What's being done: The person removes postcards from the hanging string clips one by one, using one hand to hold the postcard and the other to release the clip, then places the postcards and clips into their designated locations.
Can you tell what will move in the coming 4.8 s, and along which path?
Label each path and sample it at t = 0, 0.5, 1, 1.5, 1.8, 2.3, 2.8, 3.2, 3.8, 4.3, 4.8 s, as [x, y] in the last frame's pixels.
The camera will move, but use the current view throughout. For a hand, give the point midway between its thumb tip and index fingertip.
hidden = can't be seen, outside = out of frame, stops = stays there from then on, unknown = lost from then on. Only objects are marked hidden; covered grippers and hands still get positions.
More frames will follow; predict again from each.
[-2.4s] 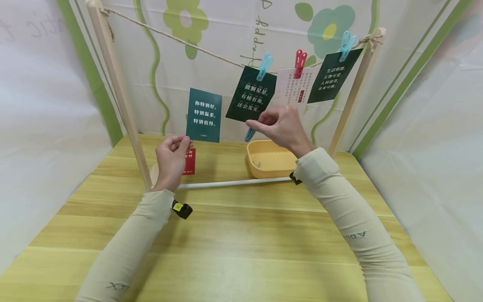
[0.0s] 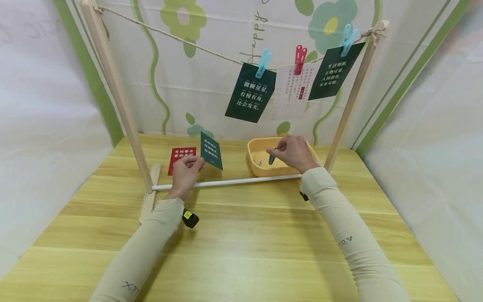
dark green postcard: [211, 151] [213, 155] [212, 157] [213, 159] [212, 160] [214, 164] stops
dark teal clip: [272, 158] [270, 161] [270, 161] [270, 163] [269, 163] stops
left hand: [201, 159] [203, 163] [204, 165] [201, 169] [199, 170] [198, 171] [200, 167] [203, 164] [209, 155] [213, 149] [216, 143]

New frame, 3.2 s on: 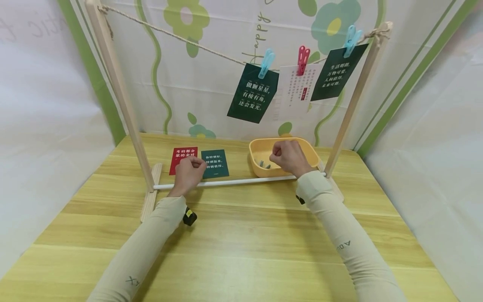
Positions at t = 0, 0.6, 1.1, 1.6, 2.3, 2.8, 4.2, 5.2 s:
left hand: [204, 164] [211, 155] [215, 149] [218, 143] [222, 133] [224, 126] [228, 112] [225, 111]
right hand: [276, 157] [277, 154] [273, 150] [272, 148] [271, 144] [270, 140] [268, 133] [274, 98]

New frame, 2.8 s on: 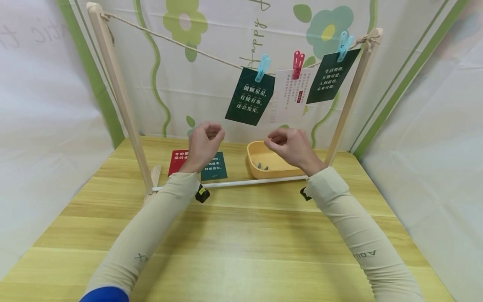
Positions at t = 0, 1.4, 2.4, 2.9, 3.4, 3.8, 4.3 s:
left hand: [222, 129] [226, 114] stops
right hand: [267, 141] [265, 135] [270, 101] [271, 77] [274, 61] [272, 57] [267, 54]

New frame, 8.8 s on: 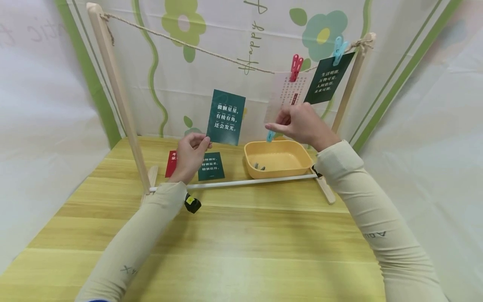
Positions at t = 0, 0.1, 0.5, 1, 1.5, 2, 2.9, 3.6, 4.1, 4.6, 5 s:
dark green postcard: hidden [224, 119] [217, 129] [208, 143] [202, 159] [204, 171] [192, 199] [192, 205] stops
light blue clip: hidden [272, 138] [272, 148] [272, 156] [274, 161] [273, 165] [270, 167] stops

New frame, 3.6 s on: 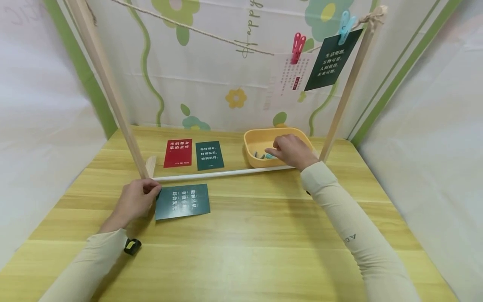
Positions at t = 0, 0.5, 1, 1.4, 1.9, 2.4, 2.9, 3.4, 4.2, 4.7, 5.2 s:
left hand: [158, 190] [159, 188] [168, 181] [179, 175] [189, 167] [195, 162] [206, 156] [216, 149] [226, 135] [235, 128] [244, 122]
right hand: [271, 152] [270, 148] [270, 146] [272, 145] [277, 142] [280, 139] [282, 132] [286, 128] [292, 116] [295, 105] [297, 89]

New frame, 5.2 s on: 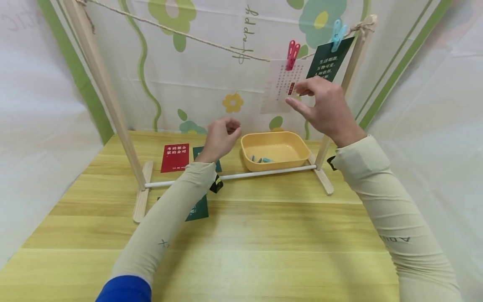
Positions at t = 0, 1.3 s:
left hand: [241, 127] [265, 112]
right hand: [293, 95] [301, 60]

